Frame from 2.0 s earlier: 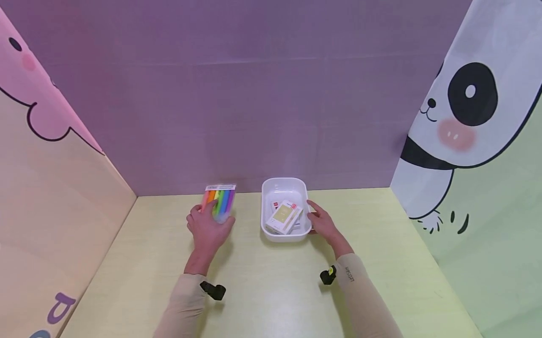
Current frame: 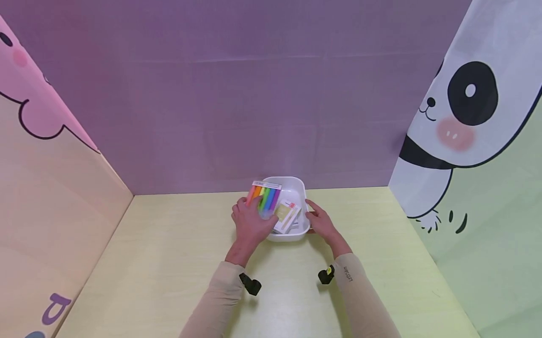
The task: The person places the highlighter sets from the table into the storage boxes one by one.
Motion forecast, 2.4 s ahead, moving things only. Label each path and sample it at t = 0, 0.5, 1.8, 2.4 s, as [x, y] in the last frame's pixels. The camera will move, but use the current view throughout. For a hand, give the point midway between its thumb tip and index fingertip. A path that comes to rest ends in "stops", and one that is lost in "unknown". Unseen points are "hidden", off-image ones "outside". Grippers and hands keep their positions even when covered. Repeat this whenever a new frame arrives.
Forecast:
pack of rainbow highlighters: [263, 198] [270, 200] [286, 206] [286, 206]
left hand: [261, 205] [266, 205] [272, 205] [256, 210]

